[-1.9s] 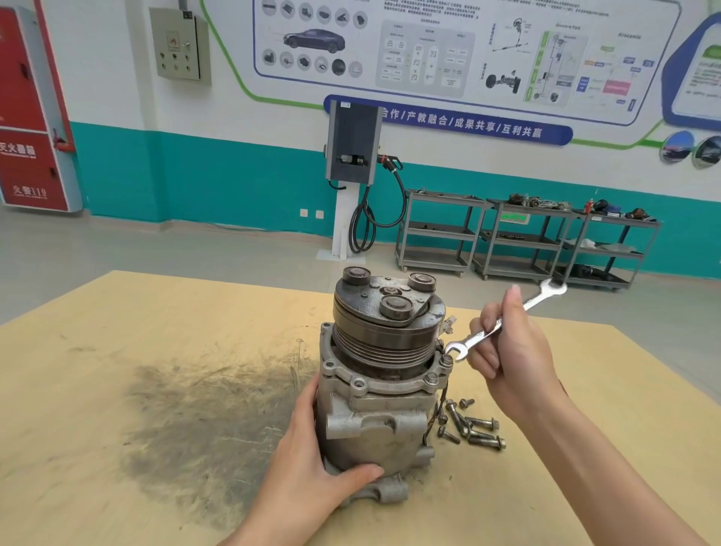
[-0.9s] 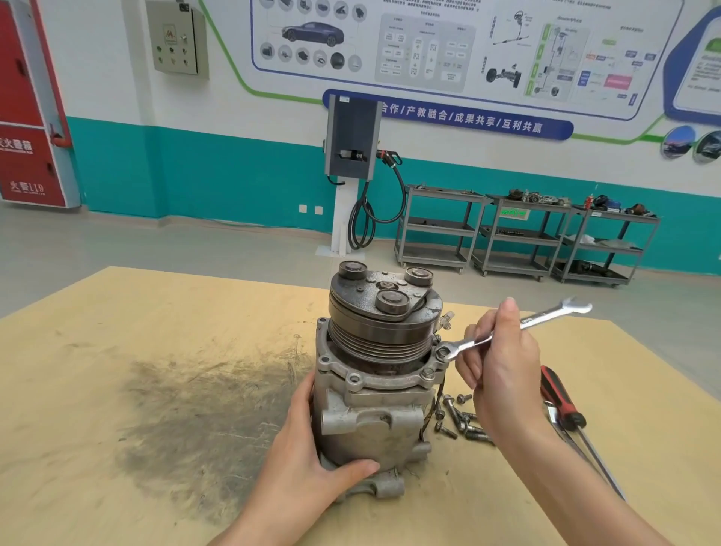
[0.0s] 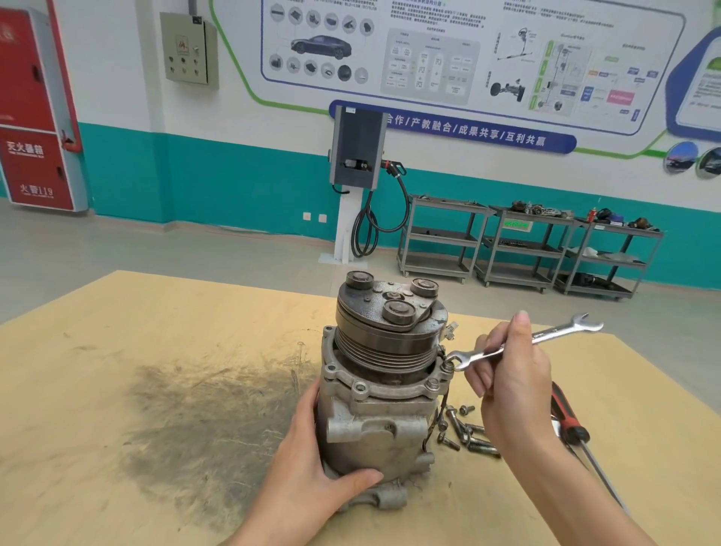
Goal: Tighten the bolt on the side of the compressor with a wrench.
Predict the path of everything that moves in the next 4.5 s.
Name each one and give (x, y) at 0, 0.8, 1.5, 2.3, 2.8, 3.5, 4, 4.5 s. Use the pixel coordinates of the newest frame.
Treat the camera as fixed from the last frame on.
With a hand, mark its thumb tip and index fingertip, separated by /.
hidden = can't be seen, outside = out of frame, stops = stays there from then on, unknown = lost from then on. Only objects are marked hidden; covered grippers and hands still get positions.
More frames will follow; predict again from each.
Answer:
silver open-end wrench: (522, 342) (543, 364) (568, 324) (481, 347) (533, 369) (477, 406) (516, 334) (481, 349)
right hand: (517, 313)/(487, 349) (519, 324)/(478, 358) (536, 288)/(498, 338) (503, 301)/(482, 333) (567, 327)/(518, 365) (429, 358)/(446, 388) (540, 279)/(499, 332) (501, 304)/(475, 340)

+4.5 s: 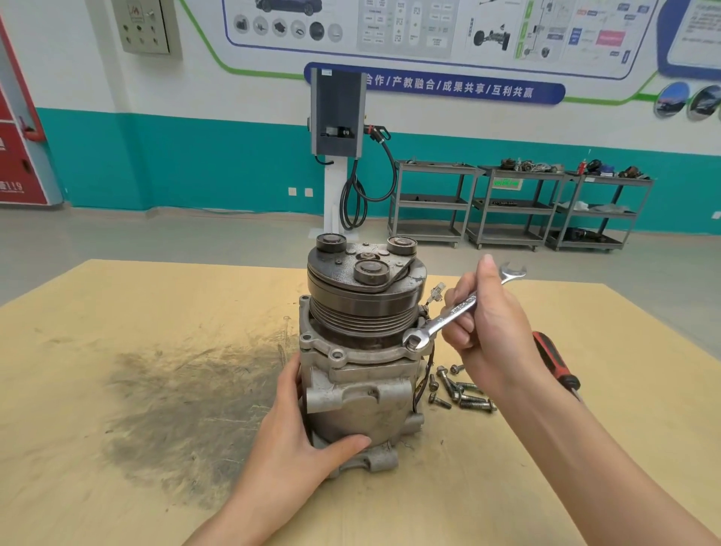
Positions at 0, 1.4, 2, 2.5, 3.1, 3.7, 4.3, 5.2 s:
silver open-end wrench: (464, 306) (525, 290) (518, 290) (493, 299) (465, 310) (486, 320) (531, 348) (476, 301)
right hand: (483, 258)/(458, 298) (570, 229)/(517, 283) (551, 237)/(514, 283) (519, 246)/(489, 291) (484, 263)/(459, 302) (520, 276)/(484, 310) (539, 281)/(488, 334) (498, 262)/(475, 295)

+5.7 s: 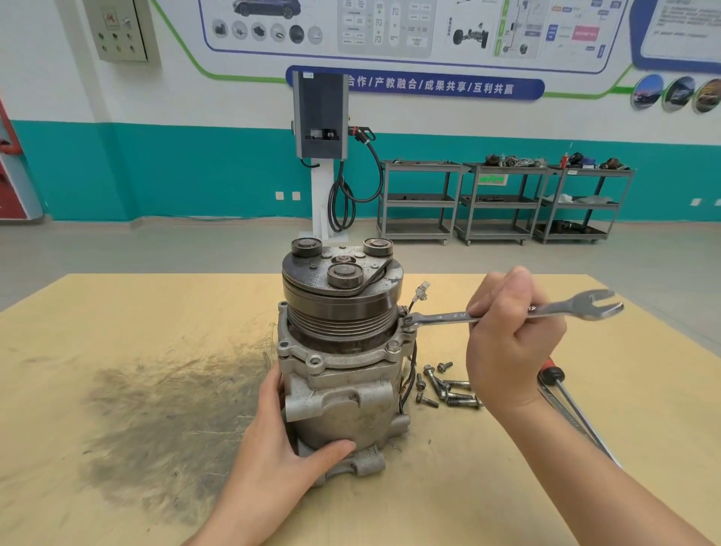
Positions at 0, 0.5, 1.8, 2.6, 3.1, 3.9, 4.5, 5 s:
silver open-end wrench: (505, 314) (489, 288) (521, 299) (469, 294) (478, 311) (444, 293) (501, 358) (467, 282)
left hand: (352, 446)/(290, 357) (353, 445)/(290, 356) (352, 445)/(295, 356) (352, 449)/(294, 358) (352, 448)/(300, 362) (351, 445)/(275, 351) (350, 446)/(274, 354) (352, 451)/(289, 353)
right hand: (510, 262)/(471, 309) (518, 242)/(473, 286) (540, 249)/(476, 300) (486, 251)/(462, 288) (471, 257)/(445, 318) (451, 250)/(436, 286) (481, 296)/(463, 351) (490, 233)/(459, 281)

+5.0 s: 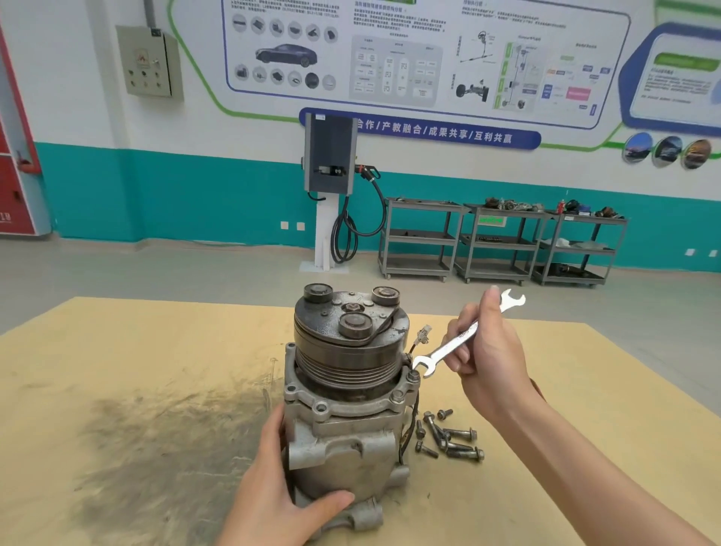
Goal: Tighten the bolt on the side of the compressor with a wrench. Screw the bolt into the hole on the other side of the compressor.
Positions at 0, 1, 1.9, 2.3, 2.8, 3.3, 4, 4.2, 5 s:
silver open-end wrench: (469, 332) (519, 383) (447, 340) (507, 397) (560, 395) (543, 507) (499, 524) stops
left hand: (350, 503)/(290, 394) (353, 497)/(282, 384) (352, 500)/(285, 385) (353, 502)/(287, 386) (353, 503)/(300, 399) (357, 503)/(296, 398) (354, 497)/(291, 400) (356, 498)/(295, 401) (355, 521)/(261, 387)
right hand: (492, 286)/(461, 331) (523, 333)/(477, 377) (454, 298)/(442, 336) (482, 346)/(483, 390) (504, 336)/(498, 391) (542, 510)/(500, 467) (469, 440)/(456, 384) (396, 398)/(413, 338) (391, 376)/(418, 332)

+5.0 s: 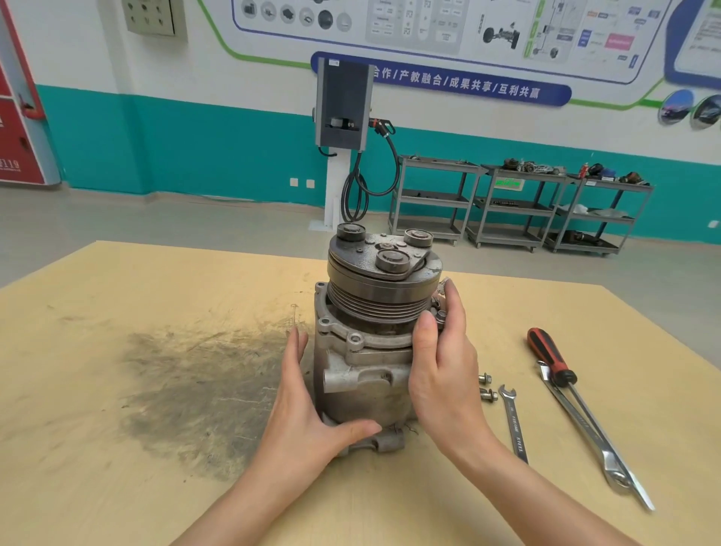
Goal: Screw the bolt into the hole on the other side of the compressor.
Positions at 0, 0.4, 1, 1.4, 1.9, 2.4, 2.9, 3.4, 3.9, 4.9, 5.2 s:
gray metal compressor: (377, 339) (369, 337) (365, 345) (362, 349) (362, 348) (364, 343) (367, 335) stops
left hand: (386, 437)/(293, 320) (384, 432)/(293, 318) (388, 436)/(293, 324) (380, 421)/(291, 332) (375, 423)/(322, 329) (372, 426)/(321, 334) (368, 410)/(319, 335) (371, 407)/(319, 337) (371, 408)/(329, 334) (366, 407)/(328, 347) (358, 413)/(311, 343)
right hand: (422, 313)/(446, 276) (424, 303)/(428, 267) (422, 300)/(416, 268) (428, 295)/(428, 263) (357, 330)/(426, 257) (375, 320)/(422, 258) (395, 300)/(416, 250) (411, 320)/(421, 256) (383, 327)/(426, 266) (493, 326)/(498, 343) (459, 358)/(465, 360)

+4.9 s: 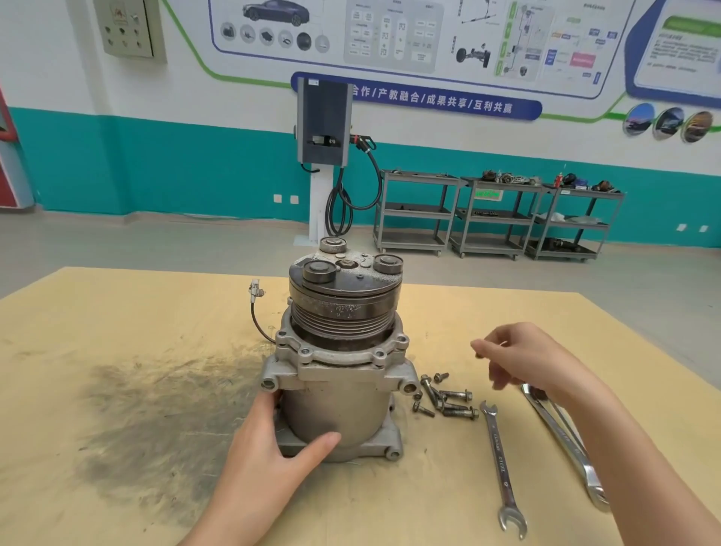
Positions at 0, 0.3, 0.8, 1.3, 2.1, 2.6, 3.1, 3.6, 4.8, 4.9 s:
short metal bolt: (440, 377) (440, 377) (440, 377) (436, 351) (404, 331) (398, 325) stops
left hand: (340, 437)/(300, 374) (331, 444)/(283, 370) (275, 398)/(275, 412) (283, 401)/(276, 412) (293, 407)/(281, 380) (291, 402)/(299, 366) (306, 407)/(301, 360) (307, 408)/(303, 364) (304, 406)/(302, 366) (304, 403)/(301, 368)
right hand: (471, 342)/(477, 358) (439, 376)/(445, 377) (453, 368)/(431, 349) (432, 341)/(432, 341) (401, 322)/(405, 323) (393, 321)/(398, 314) (386, 332)/(393, 332) (388, 333)/(403, 337) (386, 340)/(403, 333) (389, 340)/(395, 329)

